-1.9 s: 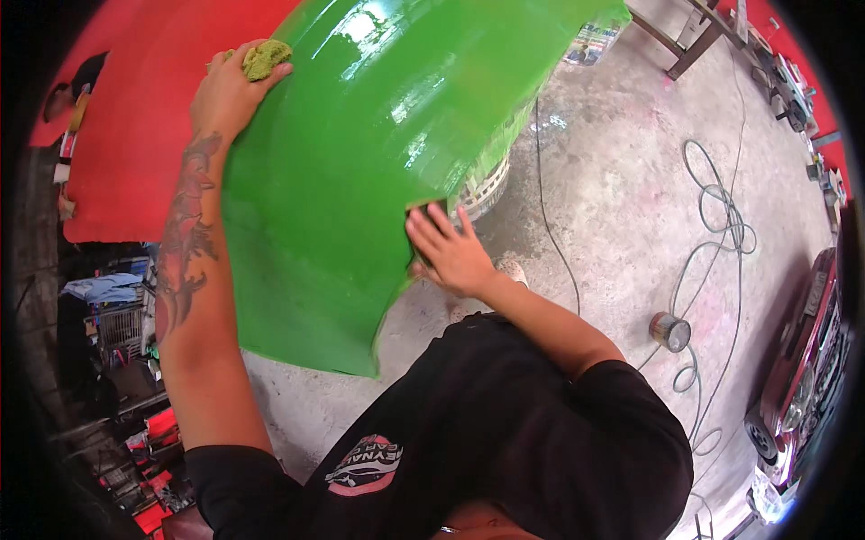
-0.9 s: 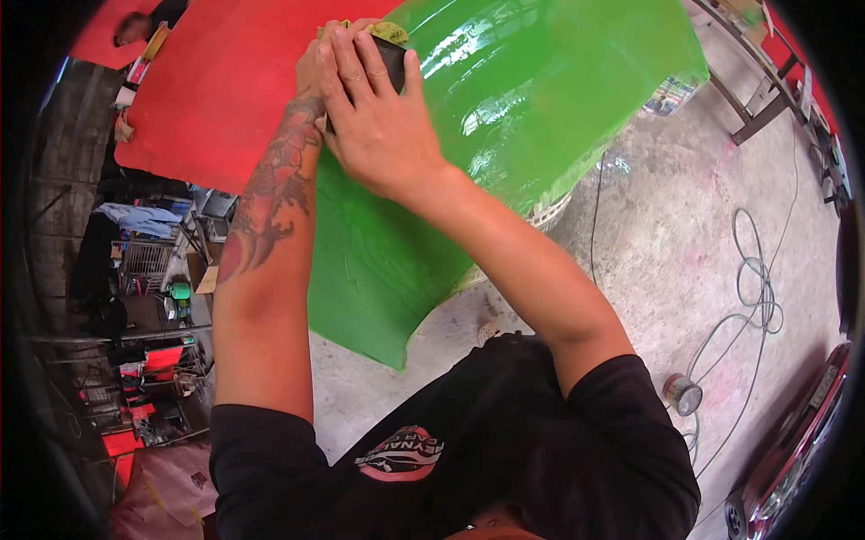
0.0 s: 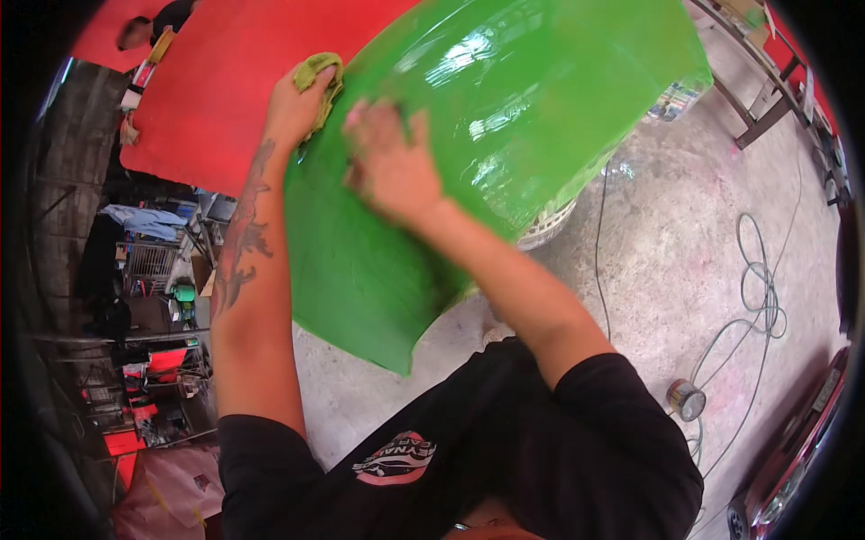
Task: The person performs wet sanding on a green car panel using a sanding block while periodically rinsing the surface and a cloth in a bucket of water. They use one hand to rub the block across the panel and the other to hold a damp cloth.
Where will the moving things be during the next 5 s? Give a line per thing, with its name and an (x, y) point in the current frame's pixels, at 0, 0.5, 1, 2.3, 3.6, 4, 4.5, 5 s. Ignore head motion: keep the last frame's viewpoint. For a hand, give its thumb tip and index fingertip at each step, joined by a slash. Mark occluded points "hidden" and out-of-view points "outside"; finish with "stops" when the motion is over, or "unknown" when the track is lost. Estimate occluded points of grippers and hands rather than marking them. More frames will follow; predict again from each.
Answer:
black sanding block: (376, 139) (344, 163) (372, 190) (564, 129) (557, 171) (437, 243) (404, 209) (364, 163)
yellow-green cloth: (318, 76) (299, 106) (341, 70) (389, 43) (371, 39) stops
left hand: (334, 69)/(328, 66) (310, 102)/(304, 99) (357, 76)/(340, 64) (414, 48)/(389, 36) (397, 49)/(371, 33) (399, 48)/(375, 33) (398, 51)/(375, 35) (393, 36)/(382, 37)
right hand: (360, 172)/(362, 119) (339, 170)/(340, 118) (369, 194)/(371, 138) (520, 150)/(557, 111) (520, 189)/(550, 147) (434, 261)/(430, 217) (406, 215)/(400, 169) (357, 188)/(348, 139)

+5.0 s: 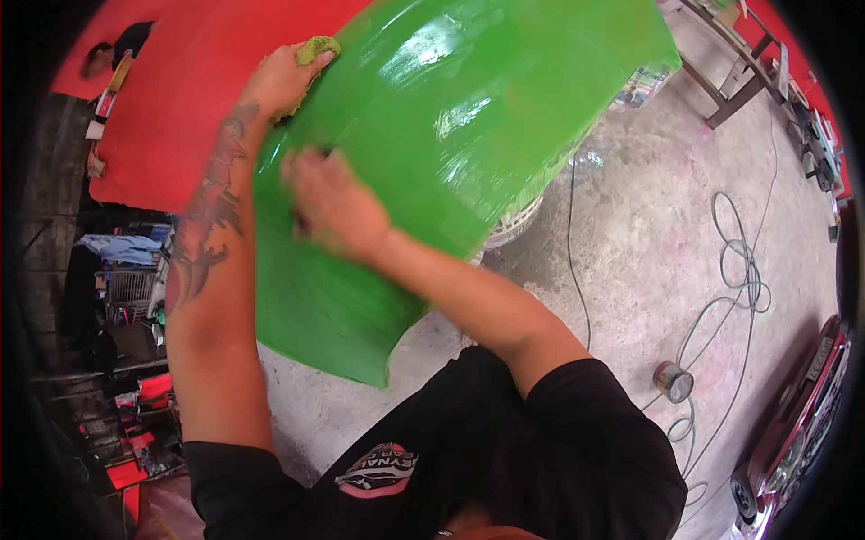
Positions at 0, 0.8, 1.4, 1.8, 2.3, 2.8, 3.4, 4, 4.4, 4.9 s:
black sanding block: (314, 186) (400, 134) (473, 119) (369, 287) (383, 291) (420, 269) (424, 306) (448, 232) (393, 176) (350, 110)
yellow-green cloth: (315, 54) (311, 61) (317, 50) (320, 50) (315, 52) (316, 51) (312, 48) (310, 53) (317, 54) (302, 72)
left hand: (332, 51)/(323, 52) (341, 72)/(317, 54) (348, 68)/(328, 52) (346, 65)/(331, 46) (350, 64)/(332, 41) (353, 64)/(333, 38) (346, 62)/(331, 37) (343, 66)/(329, 54) (347, 67)/(327, 50) (322, 38)/(318, 60)
right hand: (309, 212)/(295, 164) (389, 164)/(385, 106) (445, 150)/(453, 109) (382, 292)/(359, 265) (396, 283)/(383, 246) (414, 288)/(415, 247) (423, 315)/(420, 272) (429, 252)/(445, 197) (380, 201)/(385, 158) (322, 142)/(327, 91)

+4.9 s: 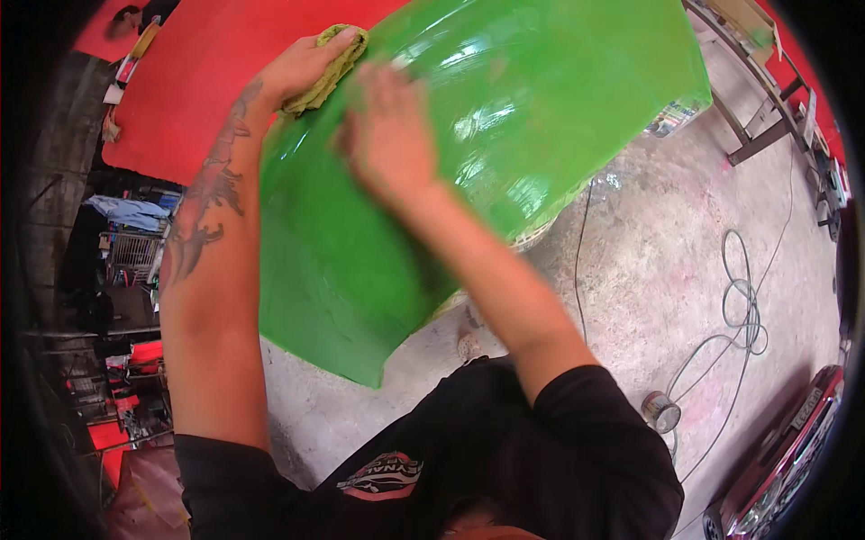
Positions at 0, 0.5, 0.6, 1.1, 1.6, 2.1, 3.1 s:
black sanding block: (381, 108) (467, 50) (364, 169) (405, 214) (488, 155) (363, 196) (301, 249)
yellow-green cloth: (335, 61) (343, 54) (338, 52) (333, 53) (332, 47) (275, 158) (225, 216)
left hand: (360, 29)/(353, 50) (364, 35)/(360, 45) (360, 38)/(357, 48) (355, 41)/(351, 49) (359, 41)/(351, 39) (289, 170)/(277, 143) (232, 232)/(230, 206)
right hand: (347, 137)/(359, 86) (418, 67)/(453, 23) (364, 168)/(370, 117) (398, 237)/(400, 187) (447, 182)/(480, 135) (337, 226)/(351, 179) (273, 270)/(286, 230)

